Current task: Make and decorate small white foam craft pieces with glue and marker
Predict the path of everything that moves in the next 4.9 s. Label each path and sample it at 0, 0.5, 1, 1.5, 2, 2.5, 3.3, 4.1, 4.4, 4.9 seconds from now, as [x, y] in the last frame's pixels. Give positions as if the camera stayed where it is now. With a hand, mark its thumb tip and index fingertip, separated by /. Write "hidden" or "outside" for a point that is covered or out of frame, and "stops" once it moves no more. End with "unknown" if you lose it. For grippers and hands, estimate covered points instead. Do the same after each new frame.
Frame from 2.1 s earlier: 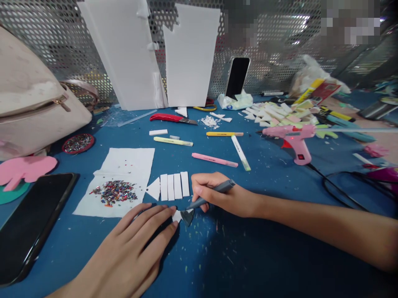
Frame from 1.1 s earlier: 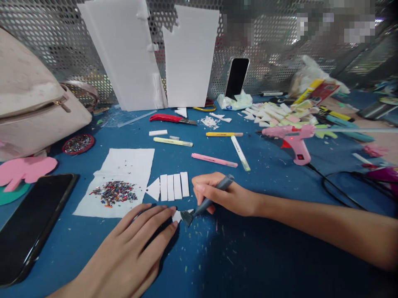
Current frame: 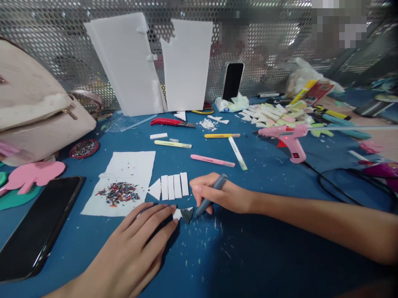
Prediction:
left hand: [154, 238]/[181, 224] [160, 239]/[181, 225] [161, 240]/[182, 224] [158, 239]/[181, 224] [163, 242]/[181, 224] [161, 240]/[181, 225] [160, 238]/[180, 224] [155, 237]/[182, 223] stops
right hand: [188, 186]/[200, 204] [187, 192]/[198, 204] [186, 196]/[197, 203] [186, 197]/[197, 203] [186, 195]/[197, 205] [191, 184]/[199, 202] [191, 184]/[201, 201] stops

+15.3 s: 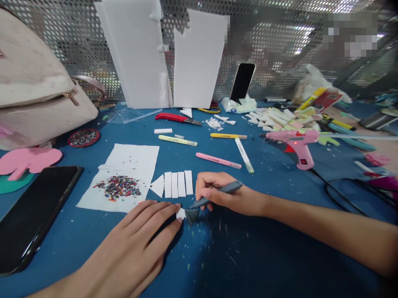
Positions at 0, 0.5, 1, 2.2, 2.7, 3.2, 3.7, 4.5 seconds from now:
dark gray marker pen: [217, 194] [217, 195] [219, 193] [220, 192] [218, 190] [221, 190] [217, 184] [216, 195]
left hand: [162, 236]/[185, 223] [162, 238]/[185, 223] [162, 236]/[185, 223] [161, 236]/[187, 223] [162, 236]/[186, 224] [160, 235]/[185, 223] [157, 242]/[190, 225] [154, 240]/[191, 228]
right hand: [198, 196]/[204, 204] [199, 198]/[206, 205] [199, 191]/[206, 205] [200, 185]/[208, 205] [200, 183]/[207, 202] [204, 180]/[209, 202] [206, 191]/[193, 184] [204, 183]/[208, 203]

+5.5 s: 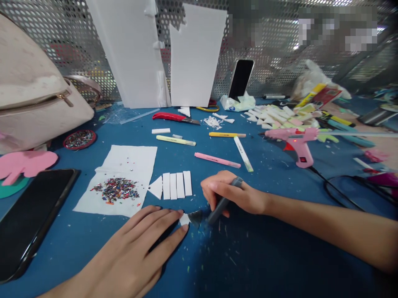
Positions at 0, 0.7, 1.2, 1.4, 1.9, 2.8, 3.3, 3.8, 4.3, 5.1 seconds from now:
dark gray marker pen: [225, 200] [215, 196] [216, 198] [216, 200] [215, 198] [216, 200] [216, 198] stops
right hand: [206, 184]/[216, 212] [202, 187]/[205, 203] [202, 189]/[206, 207] [203, 190]/[207, 209] [203, 188]/[206, 207] [202, 189]/[206, 208] [202, 187]/[205, 206] stops

